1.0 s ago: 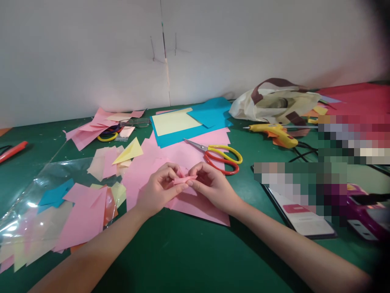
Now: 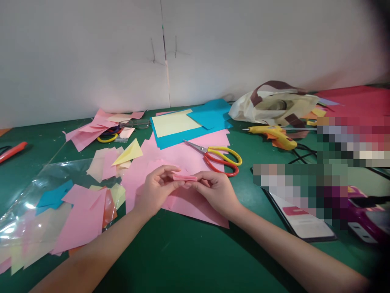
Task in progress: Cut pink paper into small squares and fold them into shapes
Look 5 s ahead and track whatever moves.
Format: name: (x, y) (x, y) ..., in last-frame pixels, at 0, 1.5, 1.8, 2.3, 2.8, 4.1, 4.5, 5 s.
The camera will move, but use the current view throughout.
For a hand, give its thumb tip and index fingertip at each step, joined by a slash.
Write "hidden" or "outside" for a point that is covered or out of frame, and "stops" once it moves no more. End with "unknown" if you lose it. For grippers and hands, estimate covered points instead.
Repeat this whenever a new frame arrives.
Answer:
left hand: (184, 180)/(178, 173) (183, 179)/(184, 177) (184, 181)/(185, 177) (182, 178)/(183, 176) (185, 181)/(183, 175) (189, 184)/(187, 181) (188, 185)/(188, 185) (184, 181)/(180, 178)
right hand: (187, 183)/(184, 184) (195, 182)/(185, 178) (195, 183)/(186, 185) (191, 185)/(185, 186) (191, 181)/(192, 182) (190, 178)/(188, 183) (187, 183)/(189, 189) (188, 184)/(187, 185)

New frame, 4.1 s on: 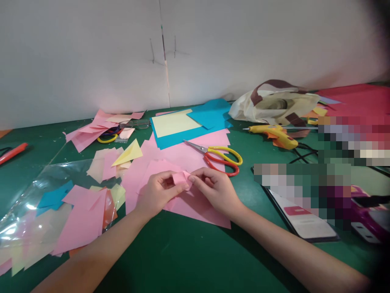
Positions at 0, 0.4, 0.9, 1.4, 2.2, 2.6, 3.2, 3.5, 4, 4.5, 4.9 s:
small folded pink paper: (182, 179) (182, 181) (180, 180) (184, 174) (186, 174) (185, 173) (188, 178) (188, 181) (189, 184) (187, 181) (187, 185)
left hand: (189, 185)/(187, 181) (188, 185)/(188, 186) (184, 182)/(180, 179) (179, 178)/(181, 178) (188, 185)/(187, 179) (185, 181)/(187, 177) stops
right hand: (190, 178)/(188, 183) (187, 184)/(189, 189) (188, 184)/(187, 185) (188, 184)/(184, 184) (190, 183)/(190, 186) (188, 181)/(192, 179) (190, 178)/(186, 170) (190, 177)/(187, 175) (190, 175)/(190, 177) (188, 181)/(184, 175) (190, 180)/(185, 180)

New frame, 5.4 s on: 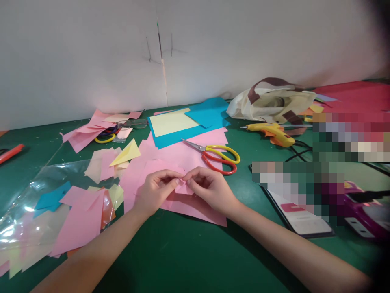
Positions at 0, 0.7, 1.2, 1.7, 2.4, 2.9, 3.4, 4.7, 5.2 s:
left hand: (179, 180)/(183, 179) (182, 180)/(179, 177) (184, 182)/(184, 177) (181, 179)/(179, 170) (182, 179)/(180, 173) (182, 179)/(182, 169) (184, 180)/(187, 171) (183, 179)/(183, 173) (183, 180)/(185, 180)
right hand: (188, 182)/(184, 182) (186, 181)/(184, 177) (188, 179)/(185, 182) (186, 179)/(191, 164) (189, 178)/(185, 169) (192, 177)/(187, 175) (187, 178)/(185, 177) (187, 179)/(186, 181) (187, 179)/(186, 183)

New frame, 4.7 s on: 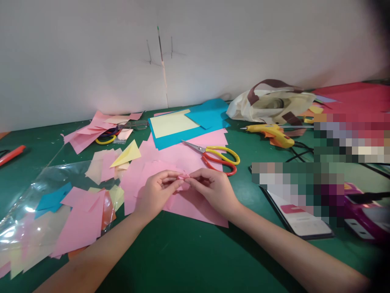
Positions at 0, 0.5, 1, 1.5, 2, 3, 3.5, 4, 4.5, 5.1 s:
left hand: (183, 181)/(183, 175) (183, 181)/(185, 181) (183, 181)/(184, 173) (182, 179)/(181, 171) (176, 174)/(178, 168) (183, 182)/(177, 174) (184, 184)/(177, 177) (184, 183)/(177, 177) (185, 188)/(179, 181) (178, 179)/(181, 179)
right hand: (187, 180)/(186, 182) (187, 181)/(186, 184) (186, 184)/(184, 188) (190, 183)/(184, 184) (190, 183)/(182, 186) (189, 182)/(187, 182) (187, 181)/(188, 183) (186, 181)/(185, 179) (188, 179)/(195, 175) (185, 183)/(183, 178)

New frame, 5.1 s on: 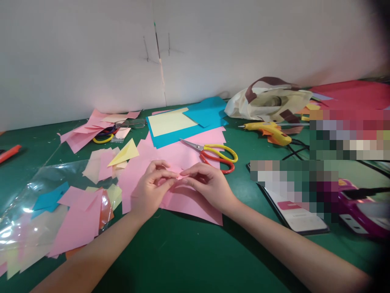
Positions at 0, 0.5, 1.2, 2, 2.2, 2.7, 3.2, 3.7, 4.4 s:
left hand: (176, 177)/(178, 177) (181, 180)/(177, 170) (180, 180)/(179, 176) (179, 180)/(181, 177) (182, 180)/(179, 168) (179, 180)/(172, 166) (182, 182)/(178, 173) (177, 182)/(181, 181) (180, 184)/(181, 179)

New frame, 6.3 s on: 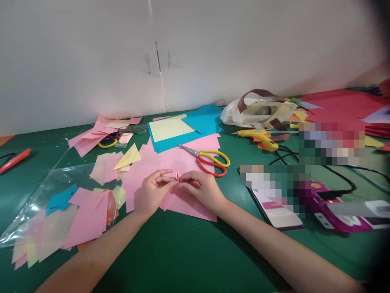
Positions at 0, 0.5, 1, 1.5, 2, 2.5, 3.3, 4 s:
left hand: (177, 181)/(174, 173) (177, 182)/(172, 177) (174, 181)/(179, 184) (178, 184)/(179, 182) (178, 183)/(169, 185) (178, 182)/(171, 179) (174, 181)/(171, 182) (175, 179)/(176, 175)

